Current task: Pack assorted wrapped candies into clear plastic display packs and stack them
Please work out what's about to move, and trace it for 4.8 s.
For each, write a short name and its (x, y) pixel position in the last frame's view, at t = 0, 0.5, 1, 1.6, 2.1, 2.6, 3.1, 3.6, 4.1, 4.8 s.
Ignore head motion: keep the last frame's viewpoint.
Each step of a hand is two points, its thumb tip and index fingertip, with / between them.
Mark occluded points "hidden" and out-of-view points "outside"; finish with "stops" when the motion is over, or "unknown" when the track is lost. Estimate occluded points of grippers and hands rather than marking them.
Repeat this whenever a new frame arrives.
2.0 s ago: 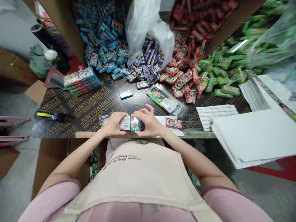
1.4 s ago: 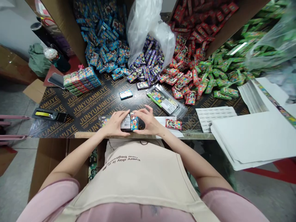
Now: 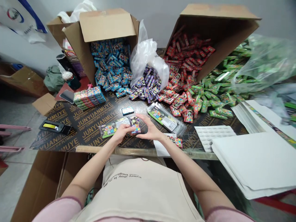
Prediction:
clear display pack with printed card: (116, 128) (118, 127) (125, 128) (121, 129) (119, 129) (119, 129) (122, 130) (127, 126) (127, 127) (124, 130)
purple wrapped candy: (135, 125) (144, 124) (142, 130) hidden hidden hidden hidden hidden hidden hidden
red wrapped candy: hidden hidden hidden (185, 103) (147, 116) (139, 136) (143, 126) (143, 126) hidden hidden
green wrapped candy: hidden hidden hidden hidden hidden hidden hidden hidden (214, 108) (149, 124)
left hand: (137, 128)/(135, 133) (125, 133)/(123, 116) (128, 137)/(128, 115) (128, 135)/(128, 119) (142, 124)/(140, 119) (141, 133)/(140, 131) (127, 137)/(127, 117) (132, 134)/(128, 113) (133, 132)/(132, 118) (145, 120)/(148, 123)
right hand: (137, 135)/(136, 115) (142, 131)/(148, 114) (141, 138)/(140, 121) (168, 106)/(179, 96) (150, 117)/(152, 115) (139, 146)/(138, 124) (140, 133)/(144, 121) (138, 137)/(141, 120) (207, 105)/(217, 105) (157, 127)/(151, 122)

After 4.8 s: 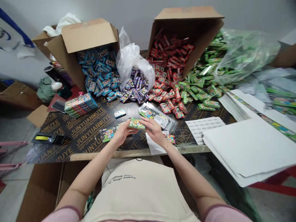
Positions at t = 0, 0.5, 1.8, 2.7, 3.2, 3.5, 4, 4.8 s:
clear display pack with printed card: (116, 132) (116, 132) (114, 132) (116, 131) (121, 124) (128, 127) (130, 134) (132, 136)
green wrapped candy: (137, 124) (134, 124) (135, 122) (134, 124) (130, 118) hidden hidden hidden
left hand: (131, 121)/(136, 123) (129, 127)/(126, 125) (125, 127)/(129, 128) (118, 138)/(116, 121) (122, 135)/(117, 117) (125, 122)/(125, 119) (124, 120)/(126, 118) (129, 124)/(128, 126)
right hand: (144, 126)/(139, 122) (131, 134)/(133, 117) (138, 130)/(141, 114) (135, 129)/(135, 116) (133, 129)/(135, 111) (133, 110)/(133, 109) (136, 116)/(137, 112) (135, 121)/(135, 122)

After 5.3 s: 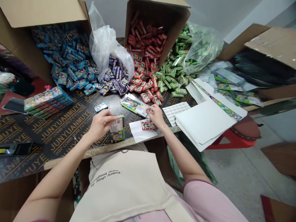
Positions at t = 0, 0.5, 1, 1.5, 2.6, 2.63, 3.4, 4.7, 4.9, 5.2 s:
clear display pack with printed card: (117, 128) (118, 128) (116, 129) (114, 129) (99, 130) (98, 130) (101, 126) (106, 131) stops
red wrapped candy: (148, 125) (147, 126) (144, 123) (144, 123) (144, 123) (144, 123) (145, 125) (142, 125) stops
left hand: (115, 119)/(119, 119) (114, 117)/(118, 117) (114, 117)/(112, 118) (112, 117)/(111, 119) (90, 121)/(88, 120) (92, 124)/(91, 120) (98, 117)/(99, 108) (104, 123)/(106, 123) (103, 122)/(104, 124) (104, 122)/(102, 124)
right hand: (145, 111)/(144, 111) (148, 120)/(148, 121) (145, 119)/(145, 121) (117, 114)/(117, 103) (135, 110)/(135, 111) (136, 112)/(136, 112) (139, 118)/(138, 119) (112, 121)/(111, 117) (109, 116)/(112, 110) (100, 110)/(107, 110)

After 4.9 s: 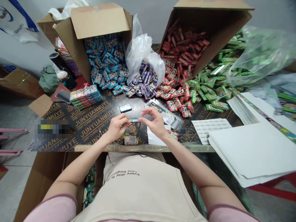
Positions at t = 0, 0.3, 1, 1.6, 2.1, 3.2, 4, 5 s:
clear display pack with printed card: (132, 132) (128, 133) (126, 133) (126, 129) (98, 118) (81, 88) (82, 89) (84, 91)
left hand: (131, 122)/(131, 124) (131, 122)/(129, 123) (129, 122)/(127, 123) (132, 126)/(129, 121) (110, 124)/(110, 114) (87, 98)/(87, 83) (88, 100)/(88, 85) (138, 125)/(138, 113)
right hand: (139, 117)/(141, 113) (134, 111)/(139, 111) (131, 119)/(122, 115) (136, 112)/(133, 112) (130, 133)/(128, 130) (127, 136)/(125, 130) (127, 137)/(125, 130) (165, 109)/(163, 108)

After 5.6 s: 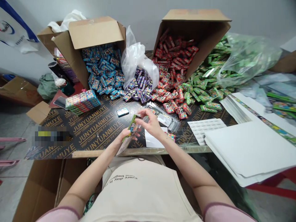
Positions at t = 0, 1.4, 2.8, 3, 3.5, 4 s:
clear display pack with printed card: (129, 133) (128, 126) (133, 133) (133, 133) (135, 135) (110, 128)
left hand: (130, 130)/(139, 126) (124, 122)/(122, 129) (131, 126)/(131, 124) (132, 124)/(131, 125) (131, 132)/(132, 134) (100, 123)/(95, 117)
right hand: (136, 118)/(138, 115) (131, 133)/(129, 128) (138, 125)/(136, 124) (137, 124)/(135, 125) (140, 134)/(138, 126) (125, 117)/(123, 105)

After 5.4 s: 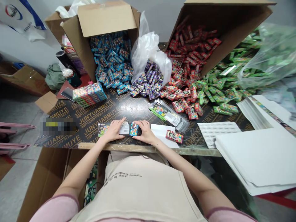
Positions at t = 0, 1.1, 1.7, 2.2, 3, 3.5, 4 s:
clear display pack with printed card: (114, 129) (117, 129) (118, 129) (118, 129) (116, 129) (119, 129) (122, 128)
purple wrapped candy: hidden hidden (135, 110) (141, 107) (138, 123) (138, 128) (142, 129)
bunch of purple wrapped candies: hidden (154, 90) (139, 108) (131, 108) (138, 110) stops
left hand: (124, 136)/(127, 118) (127, 135)/(126, 118) (132, 103)/(130, 107) (126, 102)/(124, 105) (129, 125)/(128, 117) (125, 136)/(125, 116) (127, 137)/(126, 115)
right hand: (133, 136)/(133, 122) (150, 96)/(153, 85) (134, 118)/(130, 110) (136, 117)/(136, 105) (138, 130)/(136, 114) (138, 135)/(137, 120) (142, 136)/(140, 123)

